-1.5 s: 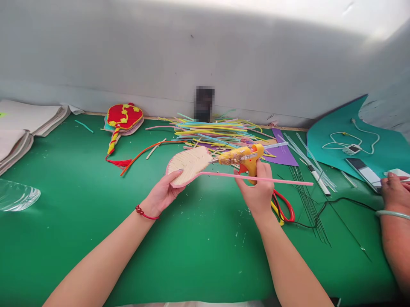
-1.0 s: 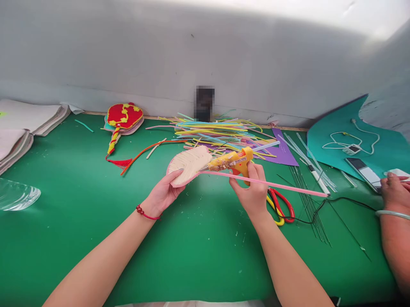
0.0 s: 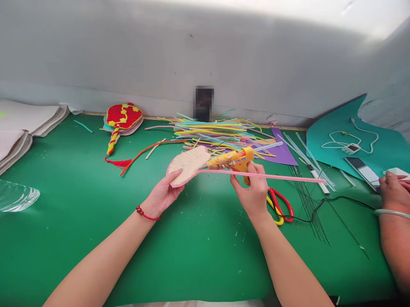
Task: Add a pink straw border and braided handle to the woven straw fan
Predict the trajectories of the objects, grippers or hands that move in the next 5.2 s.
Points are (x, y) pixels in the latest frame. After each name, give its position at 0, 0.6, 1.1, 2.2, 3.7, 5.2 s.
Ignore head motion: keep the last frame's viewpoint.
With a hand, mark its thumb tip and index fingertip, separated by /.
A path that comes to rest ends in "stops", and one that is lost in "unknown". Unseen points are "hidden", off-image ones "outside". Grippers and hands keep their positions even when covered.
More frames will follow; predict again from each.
long pink fuzzy strip: (258, 176) (260, 177) (263, 176) (266, 176) (273, 190) (285, 225)
yellow hot glue gun: (237, 159) (241, 159) (246, 158) (248, 158) stops
right hand: (233, 174)/(243, 157) (236, 173)/(247, 157) (239, 172)/(251, 155) (241, 172)/(252, 156) (245, 170)/(250, 158) (245, 168)/(249, 159)

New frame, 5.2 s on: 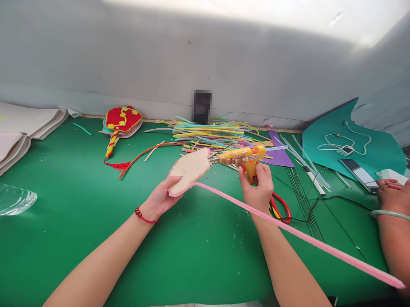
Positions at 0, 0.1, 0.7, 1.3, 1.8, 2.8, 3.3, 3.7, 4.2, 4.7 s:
long pink fuzzy strip: (282, 225) (282, 224) (289, 237) (270, 218) (251, 192) (236, 192) (254, 192) (253, 191) (254, 197) (256, 189)
yellow hot glue gun: (247, 158) (247, 158) (247, 157) (252, 157) (249, 167) (253, 161) (251, 159) (264, 156) (244, 164) (234, 169)
short cream strip: hidden hidden hidden hidden hidden hidden (217, 151) (219, 218) stops
left hand: (183, 178)/(186, 169) (183, 178)/(186, 168) (182, 179)/(185, 167) (180, 175)/(183, 163) stops
right hand: (242, 170)/(246, 161) (242, 170)/(247, 161) (242, 170)/(246, 162) (246, 169)/(255, 160) (255, 166)/(259, 164) (249, 169)/(257, 168) (239, 170)/(248, 173) (252, 167)/(262, 166) (230, 175)/(241, 174) (226, 180)/(233, 175)

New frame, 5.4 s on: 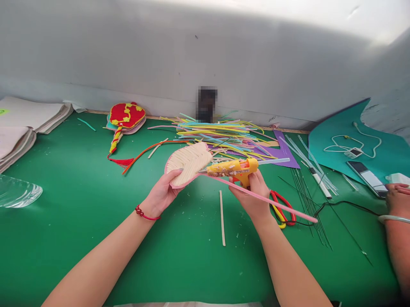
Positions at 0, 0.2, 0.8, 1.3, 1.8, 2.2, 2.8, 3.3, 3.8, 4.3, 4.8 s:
cream woven fan: (188, 164) (189, 164) (188, 169) (185, 179) stops
long pink fuzzy strip: (258, 196) (255, 196) (229, 216) (224, 228) (208, 217) (202, 208) (207, 203) (208, 196) (208, 193) stops
yellow hot glue gun: (238, 169) (240, 169) (256, 163) (253, 168) stops
left hand: (183, 170)/(185, 159) (182, 170)/(185, 159) (183, 173)/(186, 166) (183, 182)/(183, 173) (184, 192)/(184, 192) (186, 198)/(187, 199) (185, 196)/(187, 199) (184, 196)/(188, 197) (184, 197)/(188, 198) (185, 197)/(189, 198) (186, 192)/(187, 195)
right hand: (232, 179)/(238, 177) (232, 179)/(239, 176) (251, 171)/(257, 170) (237, 177)/(238, 179) (204, 215)/(209, 213) (208, 210)/(208, 216) (212, 201)/(212, 208) (211, 195)/(212, 199) (210, 192)/(211, 195) stops

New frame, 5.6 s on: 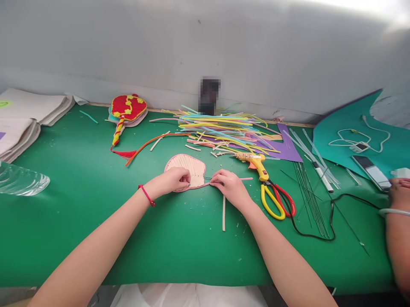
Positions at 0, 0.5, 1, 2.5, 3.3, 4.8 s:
left hand: (186, 184)/(186, 186) (190, 183)/(188, 184) (192, 183)/(187, 184) (197, 184)/(188, 184) (201, 184)/(189, 184) (197, 164)/(187, 172)

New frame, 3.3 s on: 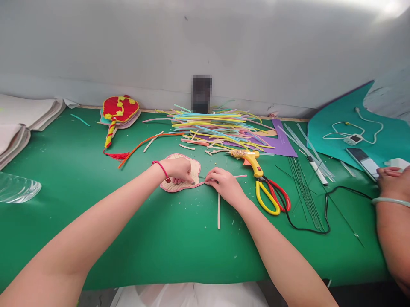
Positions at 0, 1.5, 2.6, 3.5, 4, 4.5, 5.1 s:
cream woven fan: (180, 172) (181, 174) (191, 168) (195, 168) stops
left hand: (194, 183)/(183, 184) (190, 164)/(181, 172) (179, 157)/(184, 153) (198, 183)/(196, 184) stops
right hand: (207, 181)/(206, 184) (207, 181)/(206, 184) (211, 186)/(213, 189) (211, 186)/(212, 188) (213, 186)/(216, 187) (212, 183)/(214, 186) (209, 182)/(212, 184)

